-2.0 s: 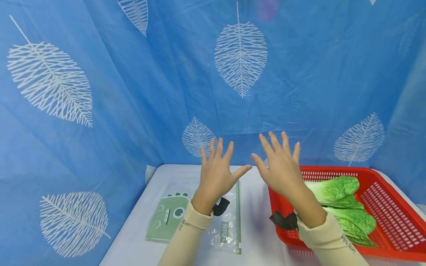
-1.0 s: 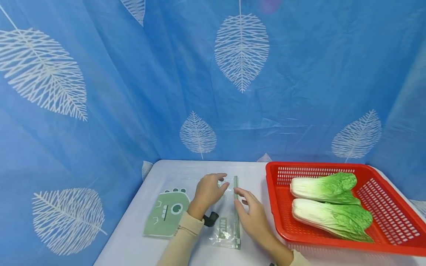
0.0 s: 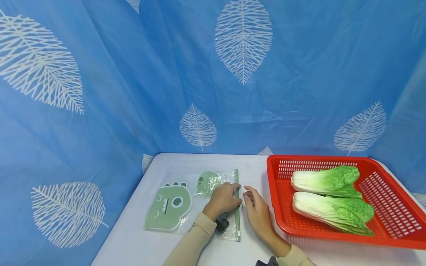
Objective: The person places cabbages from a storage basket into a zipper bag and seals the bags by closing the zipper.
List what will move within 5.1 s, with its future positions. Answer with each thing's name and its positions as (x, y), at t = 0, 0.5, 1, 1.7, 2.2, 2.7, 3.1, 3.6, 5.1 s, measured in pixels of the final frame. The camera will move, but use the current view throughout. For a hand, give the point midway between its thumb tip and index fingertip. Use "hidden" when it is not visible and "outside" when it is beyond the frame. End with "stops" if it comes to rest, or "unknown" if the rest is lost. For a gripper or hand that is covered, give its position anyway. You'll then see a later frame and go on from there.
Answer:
clear zipper bag with green dinosaur print: (194, 203) (194, 202) (196, 201) (196, 200) (196, 199) (197, 195) (197, 194) (197, 193) (192, 192)
left hand: (242, 194) (237, 190) (241, 187) (240, 187) (231, 184) (226, 177) (219, 174) stops

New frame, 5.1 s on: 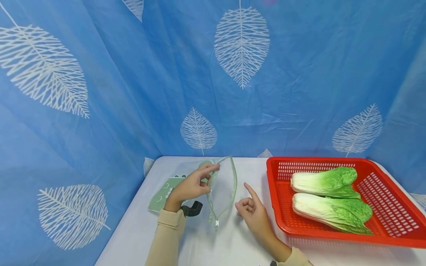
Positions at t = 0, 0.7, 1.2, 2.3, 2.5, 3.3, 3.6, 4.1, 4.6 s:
green and white napa cabbage: (332, 211) (332, 211) (332, 211) (330, 211) (330, 211) (331, 212) (328, 209) (324, 203) (307, 191)
right hand: (241, 194) (260, 227) (310, 181) (314, 202) (315, 203) (312, 204) (313, 200) (309, 193) (292, 176)

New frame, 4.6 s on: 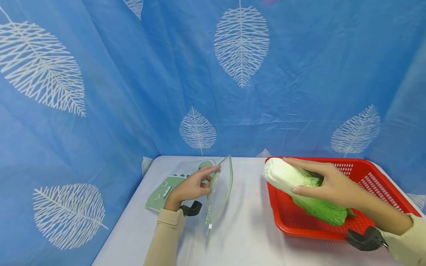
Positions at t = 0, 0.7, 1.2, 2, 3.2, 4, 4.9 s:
green and white napa cabbage: (307, 191) (245, 180) (239, 191) (239, 200) (230, 214) (231, 215) (231, 208)
right hand: (292, 176) (238, 163) (232, 176) (229, 185) (229, 210) (232, 216) (231, 204)

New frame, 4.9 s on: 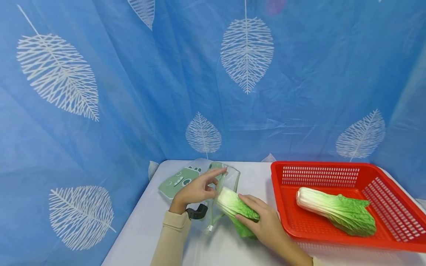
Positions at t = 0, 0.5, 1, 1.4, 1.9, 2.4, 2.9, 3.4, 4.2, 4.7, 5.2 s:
clear zipper bag with green dinosaur print: (199, 188) (199, 185) (201, 185) (201, 184) (201, 183) (201, 179) (200, 180) (195, 180) (195, 180) (202, 182) (207, 181)
green and white napa cabbage: (238, 210) (233, 203) (236, 196) (234, 195) (234, 189) (231, 190) (228, 192) (226, 196) (219, 205) (227, 196) (230, 195)
left hand: (223, 181) (223, 178) (214, 173) (219, 174) (219, 173) (222, 173) (219, 171) (217, 170) (215, 170) (219, 171) (227, 174)
right hand: (238, 207) (231, 196) (238, 193) (233, 191) (234, 183) (229, 185) (227, 188) (239, 187) (219, 198) (230, 189) (230, 187)

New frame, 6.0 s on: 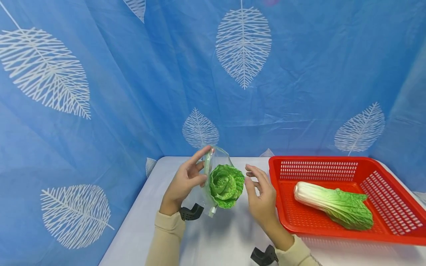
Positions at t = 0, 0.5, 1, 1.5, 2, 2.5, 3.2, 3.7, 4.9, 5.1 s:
clear zipper bag with green dinosaur print: (208, 180) (205, 180) (209, 180) (228, 154) (228, 157) (189, 162) (211, 179) (217, 184) (218, 190) (218, 190)
green and white napa cabbage: (225, 185) (219, 185) (221, 184) (233, 168) (234, 177) (183, 177) (209, 183) hidden hidden hidden
left hand: (209, 161) (201, 157) (199, 157) (198, 135) (198, 129) (176, 137) (221, 157) (243, 165) (241, 170) (239, 170)
right hand: (247, 173) (236, 181) (240, 176) (243, 123) (250, 117) (221, 143) (249, 173) (290, 176) (317, 192) (316, 192)

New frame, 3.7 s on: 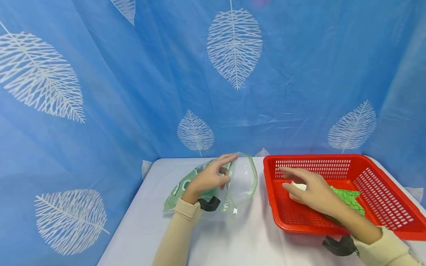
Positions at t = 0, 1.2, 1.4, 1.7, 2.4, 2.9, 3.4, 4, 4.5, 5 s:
green and white napa cabbage: (329, 201) (330, 206) (329, 205) (328, 205) (327, 194) (320, 188) (297, 188) (266, 190) (260, 194) (259, 192)
right hand: (282, 178) (310, 194) (309, 193) (309, 192) (306, 182) (300, 176) (275, 177) (246, 180) (251, 184) (263, 188)

